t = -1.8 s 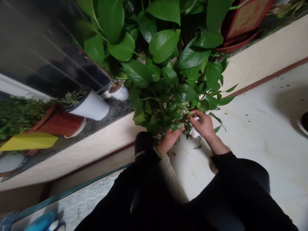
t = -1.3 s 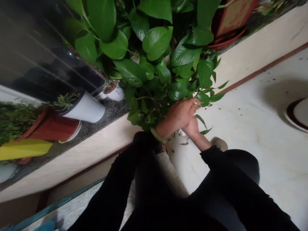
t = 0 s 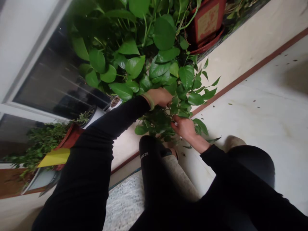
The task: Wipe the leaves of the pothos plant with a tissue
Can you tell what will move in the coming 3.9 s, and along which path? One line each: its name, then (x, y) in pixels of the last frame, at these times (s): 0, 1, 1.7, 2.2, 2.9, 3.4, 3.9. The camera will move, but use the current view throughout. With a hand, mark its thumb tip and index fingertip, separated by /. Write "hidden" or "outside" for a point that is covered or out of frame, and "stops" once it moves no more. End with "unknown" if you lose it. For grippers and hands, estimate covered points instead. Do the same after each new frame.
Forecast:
crumpled white tissue: (176, 124) (185, 133) (170, 123) hidden hidden (163, 116) (165, 115)
left hand: (164, 105)/(167, 106) (188, 123)/(183, 123) (146, 111)/(151, 104) (136, 117)/(141, 110) (145, 109)/(147, 105) (146, 114)/(150, 106) (146, 116)/(149, 108)
right hand: (173, 122)/(173, 120) (178, 119)/(178, 119) (159, 108)/(154, 105) (157, 111)/(156, 105) (164, 113)/(164, 107) (155, 107)/(159, 106) (157, 106)/(161, 105)

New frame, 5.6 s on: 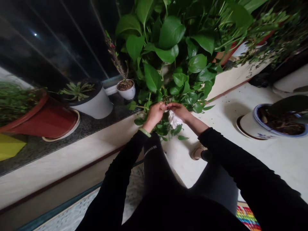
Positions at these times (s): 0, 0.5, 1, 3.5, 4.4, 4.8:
left hand: (163, 105)/(166, 108) (164, 105)/(168, 100) (167, 101)/(171, 100) (164, 100)/(167, 103) (168, 97)/(167, 102) (165, 100)/(164, 102)
right hand: (167, 106)/(164, 107) (169, 104)/(168, 101) (170, 104)/(168, 99) (173, 101)/(169, 99) (171, 102)/(169, 104) (171, 102)/(169, 106)

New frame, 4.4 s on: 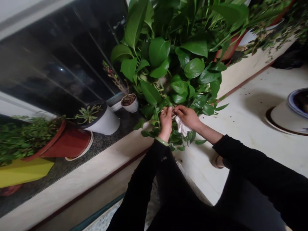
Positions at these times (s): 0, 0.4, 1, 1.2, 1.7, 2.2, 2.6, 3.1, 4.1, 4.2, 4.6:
crumpled white tissue: (182, 126) (182, 126) (184, 126) (186, 124) (189, 126) (194, 135) (199, 143) (198, 145) (197, 147) (196, 146) (195, 144)
bunch of dried yellow-brown leaves: (167, 112) (165, 112) (172, 115) (172, 115) (145, 146) hidden hidden hidden hidden hidden hidden
left hand: (171, 105)/(171, 111) (169, 109)/(168, 111) (172, 106)/(171, 108) (176, 111)/(174, 115) (144, 128)/(145, 135) (124, 107)/(126, 108) (133, 105)/(135, 102) (124, 103)/(127, 105) (140, 112)/(142, 112) (140, 112)/(141, 113) (129, 117)/(128, 116)

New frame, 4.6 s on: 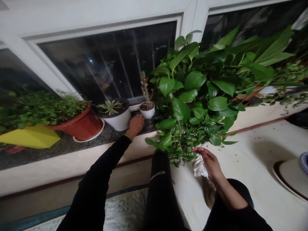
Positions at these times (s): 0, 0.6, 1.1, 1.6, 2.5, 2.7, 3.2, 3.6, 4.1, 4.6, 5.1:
crumpled white tissue: (200, 167) (202, 164) (195, 147) (190, 134) (201, 135) (203, 135) (206, 136) (207, 136) (207, 137) (209, 138) (210, 138)
left hand: (142, 120)/(141, 119) (143, 125)/(140, 116) (147, 117)/(144, 114) (196, 110)/(205, 107) (211, 95)/(211, 92) (209, 86)/(204, 84) (210, 98)/(207, 96) (211, 92)/(210, 95) (211, 90)/(213, 94) (206, 89)/(204, 86) (206, 84)/(207, 87)
right hand: (198, 148)/(195, 150) (198, 143)/(198, 145) (200, 114)/(199, 98) (187, 119)/(183, 117) (203, 124)/(198, 113) (203, 124)/(199, 113) (207, 123)/(201, 113) (207, 123)/(202, 113) (207, 124)/(202, 114) (209, 125)/(204, 115) (210, 125)/(205, 114)

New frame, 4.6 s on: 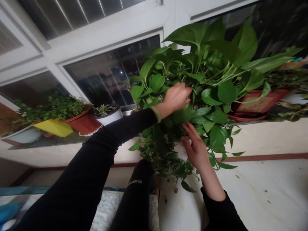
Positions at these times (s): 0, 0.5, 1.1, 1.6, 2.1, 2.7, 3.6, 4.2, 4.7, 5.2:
pale withered leaf scraps: hidden hidden hidden hidden hidden (181, 92) hidden hidden (166, 91) (175, 96)
left hand: (186, 97)/(187, 94) (186, 92)/(189, 95) (189, 93)/(189, 93) (188, 90)/(187, 93) (184, 85)/(183, 87) (180, 84)/(183, 86) (182, 90)/(183, 90) (186, 80)/(184, 81) (175, 78)/(171, 92) (176, 94)/(179, 93)

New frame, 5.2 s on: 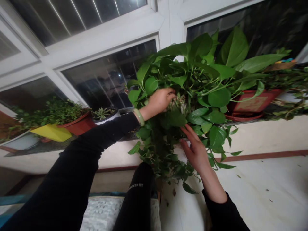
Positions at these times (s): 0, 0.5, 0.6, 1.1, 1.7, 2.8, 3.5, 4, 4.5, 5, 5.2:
left hand: (173, 96)/(176, 95) (174, 97)/(177, 96) (174, 97)/(177, 97) (173, 95)/(176, 96) (169, 91)/(168, 95) (172, 99)/(171, 104) (171, 98)/(170, 99) (172, 105)/(170, 102) stops

